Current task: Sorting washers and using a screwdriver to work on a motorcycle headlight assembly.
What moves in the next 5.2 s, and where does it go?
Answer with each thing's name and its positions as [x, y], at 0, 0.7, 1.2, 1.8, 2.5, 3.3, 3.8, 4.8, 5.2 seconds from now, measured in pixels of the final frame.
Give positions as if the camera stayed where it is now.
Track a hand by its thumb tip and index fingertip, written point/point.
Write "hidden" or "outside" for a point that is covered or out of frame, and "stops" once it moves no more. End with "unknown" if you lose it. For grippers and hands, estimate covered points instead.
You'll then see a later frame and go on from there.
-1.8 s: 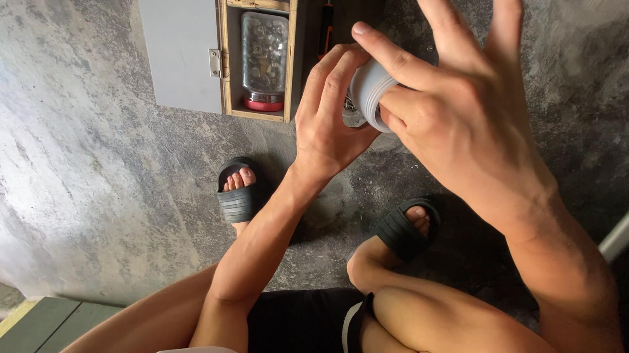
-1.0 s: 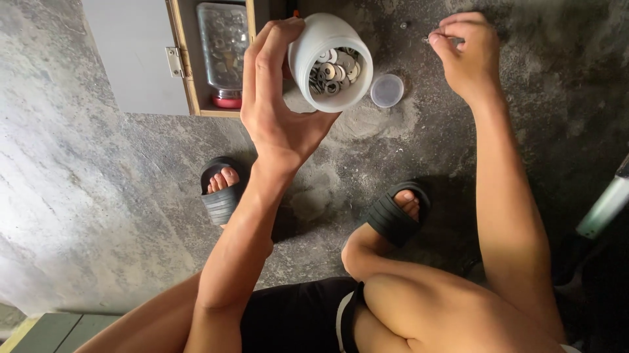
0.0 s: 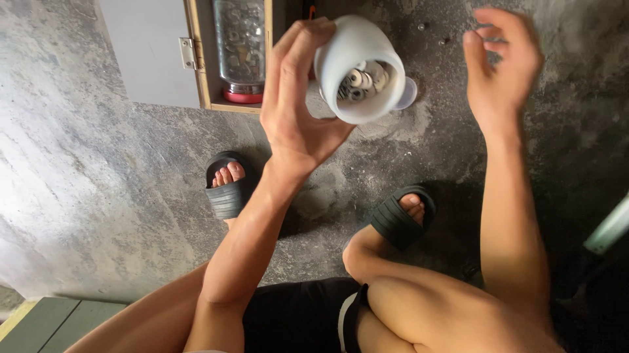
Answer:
white plastic jar of washers: [359, 71] [350, 79] [350, 79] [357, 82] [351, 84] [344, 87] [346, 82] [368, 68] [366, 68]
left hand: [377, 90]/[314, 23] [367, 96]/[326, 36] [369, 99]/[331, 38] [375, 103]/[338, 43] [372, 102]/[333, 43] [371, 102]/[329, 40] [373, 100]/[325, 35] [374, 87]/[319, 17] [377, 87]/[323, 17]
right hand: [474, 43]/[476, 25] [376, 105]/[362, 78] [372, 95]/[375, 86] [377, 84]/[382, 93] [375, 94]/[386, 96] [395, 77]/[398, 103] [376, 96]/[385, 97] [439, 11]/[437, 8] [441, 8]/[437, 9]

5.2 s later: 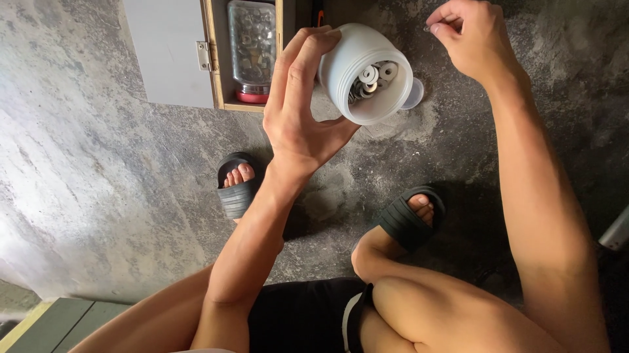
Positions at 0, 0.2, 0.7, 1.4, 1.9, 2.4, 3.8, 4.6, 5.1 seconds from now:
white plastic jar of washers: [365, 75] [366, 72] [415, 91] [482, 121] [482, 118] [483, 119] [494, 122] [497, 121] [492, 120]
orange and black screwdriver: [320, 15] [320, 15] [320, 15] outside outside hidden [446, 230] [446, 208] [432, 186]
left hand: [376, 93]/[325, 30] [377, 93]/[325, 29] [408, 117]/[378, 48] [325, 21]/[312, 11] outside unknown
right hand: [438, 23]/[434, 23] [436, 22]/[433, 21] [427, 166]/[470, 18] [421, 138]/[511, 93] [423, 139]/[512, 87] [421, 140]/[521, 83] [429, 136]/[535, 103] [429, 135]/[541, 103] [426, 135]/[534, 101]

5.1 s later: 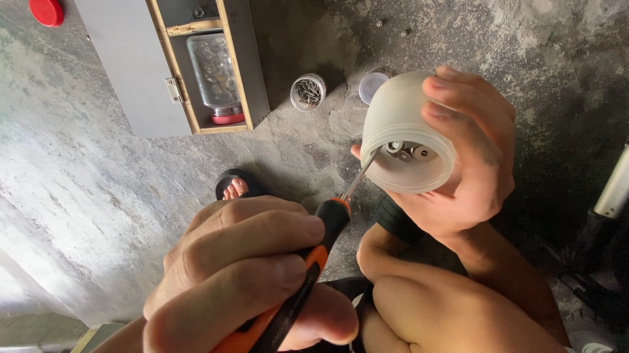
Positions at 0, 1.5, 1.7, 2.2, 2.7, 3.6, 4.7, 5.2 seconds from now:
white plastic jar of washers: [407, 131] [395, 133] [401, 116] [403, 133] [399, 130] outside [327, 31] [327, 31]
orange and black screwdriver: [331, 218] [272, 207] [290, 139] [277, 107] [271, 102] [238, 50] [238, 41] [232, 49]
small metal washer: hidden hidden hidden [389, 177] [405, 173] [387, 49] [397, 22] [387, 28]
left hand: [371, 321]/[273, 262] [384, 201]/[293, 143] [388, 153]/[307, 116] [269, 77]/[247, 77] [213, 48]/[238, 67] [173, 36]/[198, 42] [177, 35]/[198, 37] [172, 47]/[199, 47]
right hand: [355, 150]/[432, 112] [358, 147]/[412, 109] [366, 141]/[419, 105] [355, 152]/[420, 107] [354, 149]/[411, 98] [368, 22]/outside [391, 29]/outside [367, 13]/outside

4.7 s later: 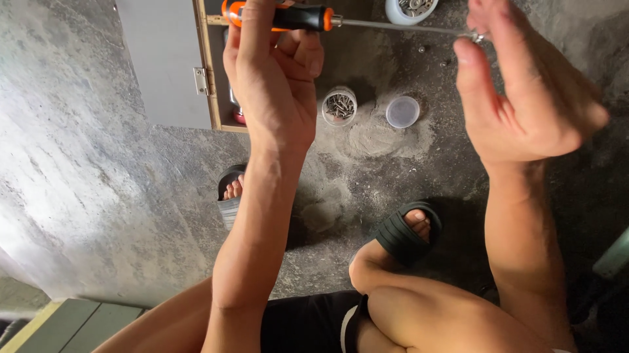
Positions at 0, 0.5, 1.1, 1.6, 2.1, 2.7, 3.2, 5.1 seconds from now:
orange and black screwdriver: [311, 19] [303, 26] [320, 27] [296, 40] [273, 58] [272, 62] [274, 58] hidden
small metal washer: [478, 36] [471, 39] [455, 48] [443, 55] [423, 73] [425, 79] [408, 62] hidden
left hand: outside/[271, 4] [247, 8]/[270, 15] [266, 10]/[282, 13] [241, 21]/[263, 36] [213, 35]/[237, 46] [209, 41]/[238, 53] [213, 39]/[236, 53] outside
right hand: [475, 41]/[500, 0] [428, 21]/outside [484, 75]/[490, 46] [440, 67]/[454, 34] [426, 76]/[436, 48] [430, 78]/[439, 48] [425, 81]/[438, 49] [460, 7]/outside

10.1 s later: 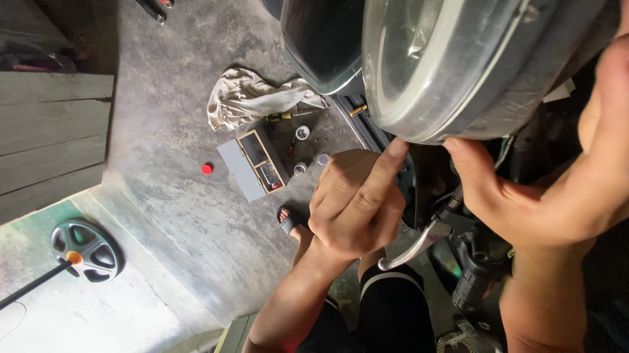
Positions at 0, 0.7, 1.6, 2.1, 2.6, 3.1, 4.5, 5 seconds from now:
small metal washer: hidden hidden [421, 142] [408, 150] [397, 154] [389, 154] [395, 172] [382, 178]
left hand: [382, 176]/[397, 141] [397, 161]/[405, 140] [395, 162]/[401, 147] [408, 174]/[408, 153] [363, 160]/[356, 154] [370, 161]/[354, 156] [376, 176]/[364, 166] [382, 158]/[369, 162]
right hand: [459, 136]/[616, 78] [463, 142]/[542, 78] unknown

